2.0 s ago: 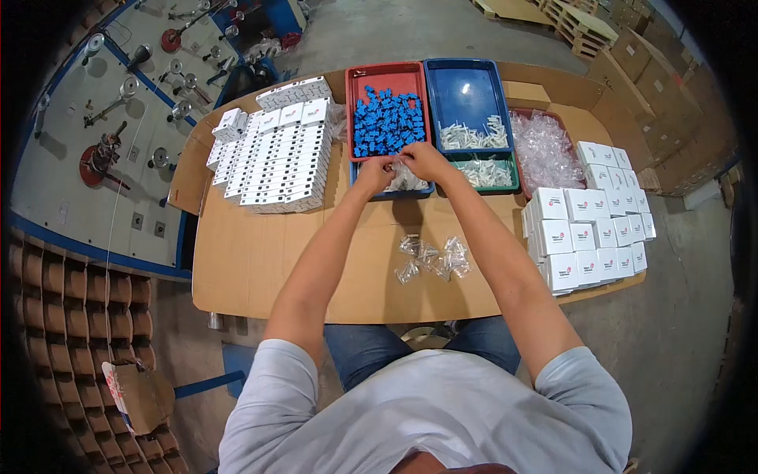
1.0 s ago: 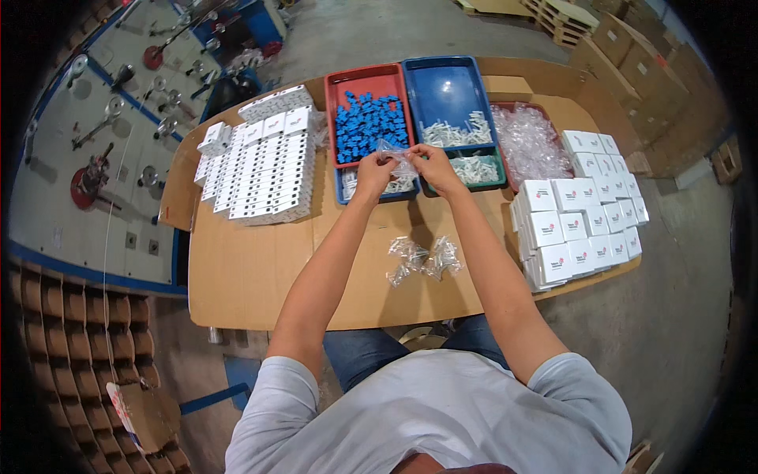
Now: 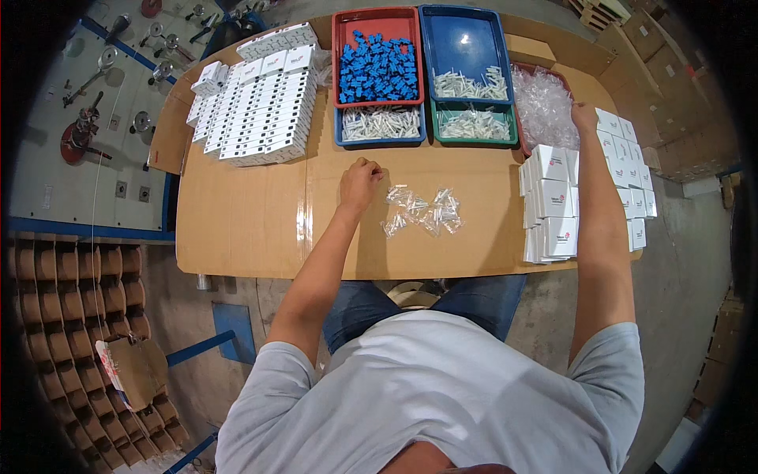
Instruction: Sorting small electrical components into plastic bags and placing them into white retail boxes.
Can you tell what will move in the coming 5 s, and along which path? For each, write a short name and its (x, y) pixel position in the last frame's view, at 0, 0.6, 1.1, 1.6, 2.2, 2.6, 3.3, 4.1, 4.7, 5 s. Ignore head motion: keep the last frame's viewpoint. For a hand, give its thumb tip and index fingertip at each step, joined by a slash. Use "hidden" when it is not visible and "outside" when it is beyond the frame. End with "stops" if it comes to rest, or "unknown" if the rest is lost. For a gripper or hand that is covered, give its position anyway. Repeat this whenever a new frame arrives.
small clear plastic bag: (399, 196) (399, 196) (400, 192) (441, 155) (474, 114) (540, 106) (462, 125) (464, 147) (462, 165) (452, 160)
left hand: (379, 177)/(378, 171) (403, 177)/(401, 172) (381, 101)/(374, 93) (440, 143)/(441, 149) (458, 106)/(455, 104) (429, 144)/(428, 143) (452, 135)/(452, 130) (461, 147)/(462, 147) (454, 161)/(454, 160) (444, 155)/(442, 152)
right hand: (572, 98)/(576, 104) (454, 143)/(454, 141) (406, 190)/(408, 183) (447, 148)/(449, 145) (483, 116)/(482, 113) (534, 102)/(534, 100) (477, 119)/(474, 116) (467, 140)/(463, 136) (480, 117)/(477, 118) (462, 152)/(459, 156)

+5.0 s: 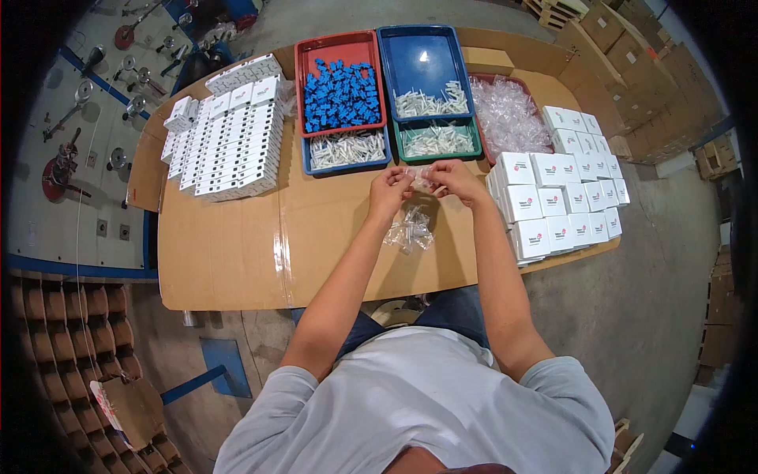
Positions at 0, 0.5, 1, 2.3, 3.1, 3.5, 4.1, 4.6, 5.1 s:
small clear plastic bag: (418, 178) (482, 148) hidden hidden hidden hidden hidden hidden hidden
small clear bag of white pins: (399, 231) (399, 231) (391, 233) (421, 145) (429, 121) hidden hidden hidden hidden
small clear bag of white pins: (423, 238) (423, 238) (425, 231) (441, 148) (452, 120) (495, 109) hidden hidden hidden
left hand: (411, 173)/(409, 170) (379, 237)/(378, 223) (388, 243)/(389, 232) (420, 118)/(414, 132) (425, 121)/(419, 120) (432, 169)/(427, 153) (405, 236)/(407, 231) (390, 235)/(395, 232) (396, 236)/(399, 232)
right hand: (428, 169)/(426, 173) (482, 151)/(478, 139) (434, 224)/(433, 215) (441, 133)/(446, 141) (452, 115)/(457, 120) (485, 107)/(493, 109) (440, 217)/(444, 208) (437, 246)/(440, 242) (449, 239)/(446, 230)

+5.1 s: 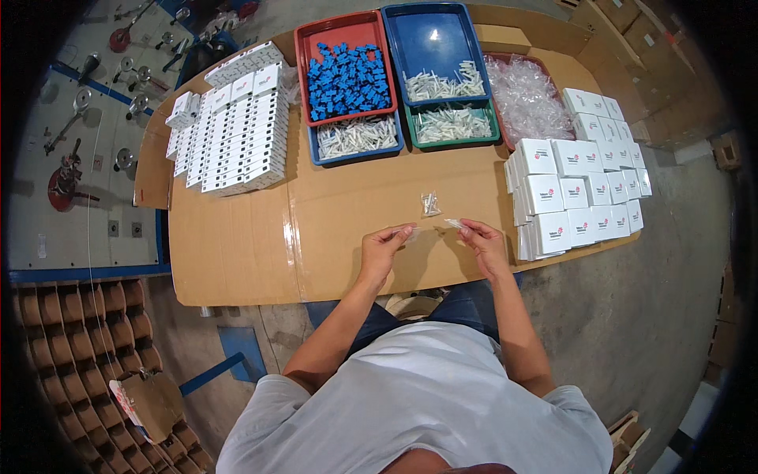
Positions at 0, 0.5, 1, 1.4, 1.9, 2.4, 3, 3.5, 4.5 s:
small clear bag of white pins: (410, 235) (405, 235) (397, 236) (398, 236) (433, 98) (434, 68) (435, 63) (435, 58) hidden
small clear bag of white pins: (452, 225) (455, 227) (459, 217) (453, 230) (456, 98) (466, 72) (463, 63) (463, 63) (554, 102)
left hand: (409, 229)/(412, 225) (407, 226)/(405, 227) (394, 222)/(400, 219) (397, 225)/(401, 222) (432, 71)/(437, 87) (426, 64)/(424, 61) (431, 57)/(431, 56) (432, 49)/(430, 46) (405, 183)/(400, 178)
right hand: (465, 230)/(461, 221) (462, 232)/(456, 218) (469, 213)/(461, 202) (451, 228)/(457, 230) (452, 77)/(454, 81) (463, 58)/(467, 56) (466, 53)/(465, 53) (464, 56)/(467, 58) (547, 89)/(553, 94)

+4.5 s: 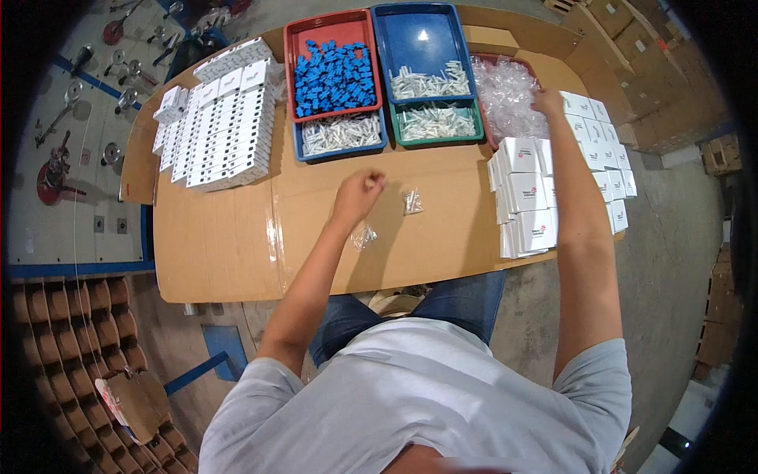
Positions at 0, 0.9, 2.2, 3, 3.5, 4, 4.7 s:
small clear bag of white pins: (364, 238) (359, 239) (390, 264) (376, 247) (406, 209) (429, 150) (438, 58)
small clear bag of white pins: (412, 203) (427, 210) (441, 235) (426, 225) (416, 214) (429, 150) (438, 58)
left hand: (384, 183)/(379, 179) (357, 238)/(359, 233) (386, 261)/(388, 255) (379, 254)/(372, 255) (404, 193)/(392, 199) (365, 198)/(359, 194) (360, 230)/(349, 220)
right hand: (527, 91)/(533, 96) (425, 217)/(429, 211) (444, 226)/(435, 226) (426, 218)/(432, 219) (422, 208)/(420, 209) (439, 143)/(432, 145) (435, 59)/(438, 52)

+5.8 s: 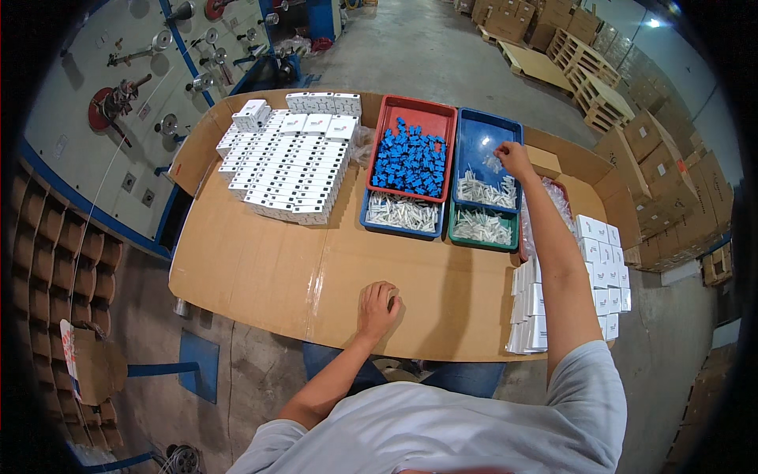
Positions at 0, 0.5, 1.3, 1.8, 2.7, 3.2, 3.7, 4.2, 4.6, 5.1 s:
white square switch body: hidden hidden hidden hidden (564, 273) (564, 273) (564, 273) (562, 270) (557, 282) (452, 332)
left hand: (395, 299)/(392, 288) (397, 298)/(394, 289) (393, 298)/(390, 290) (393, 297)/(390, 288) (395, 297)/(392, 288) (389, 296)/(387, 284) (390, 294)/(386, 282) (387, 292)/(382, 280) (403, 295)/(397, 285) (455, 317)/(465, 306)
right hand: (494, 153)/(496, 151) (503, 150)/(502, 151) (506, 168)/(508, 168) (491, 193)/(499, 197) (564, 205)/(569, 207) (543, 342)/(535, 333) (603, 354)/(607, 351) (551, 274)/(572, 267) (555, 305)/(570, 275) (478, 374)/(484, 339)

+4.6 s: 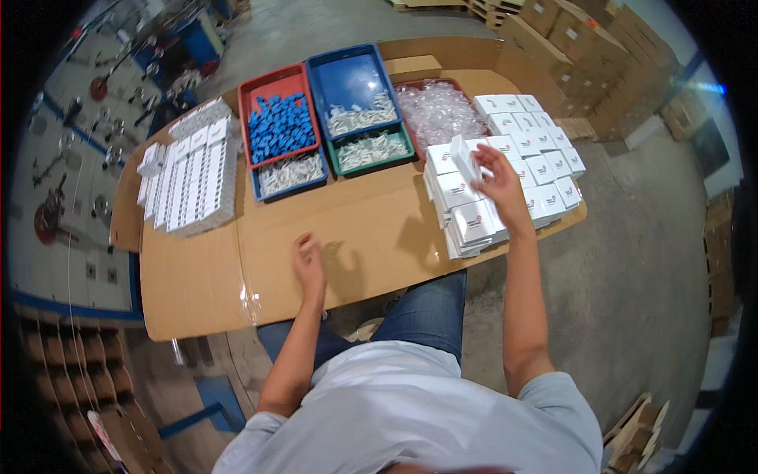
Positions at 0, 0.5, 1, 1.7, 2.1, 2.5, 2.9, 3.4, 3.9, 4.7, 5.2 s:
white square switch body: (465, 162) (359, 255) (330, 260) (325, 256) (319, 248) (326, 244) (331, 250) (302, 241) (304, 243) (305, 249) (314, 246)
white square cover plate: hidden hidden hidden hidden hidden hidden (345, 246) (314, 237) (318, 237) (375, 235) (370, 231)
left hand: (317, 241)/(311, 235) (347, 238)/(362, 225) (322, 250)/(324, 225) (308, 239)/(341, 238) (304, 234)/(335, 231) (317, 230)/(343, 230) (320, 237)/(346, 234) (297, 257)/(290, 219) (301, 257)/(292, 218) (325, 274)/(283, 246) (332, 260)/(297, 241)
right hand: (470, 187)/(479, 150) (392, 290)/(382, 248) (345, 278)/(337, 246) (315, 276)/(312, 231) (317, 271)/(313, 229) (329, 265)/(323, 225) (339, 266)/(328, 224) (309, 259)/(308, 217) (319, 259)/(313, 225) (390, 260)/(390, 263) (367, 250)/(370, 233)

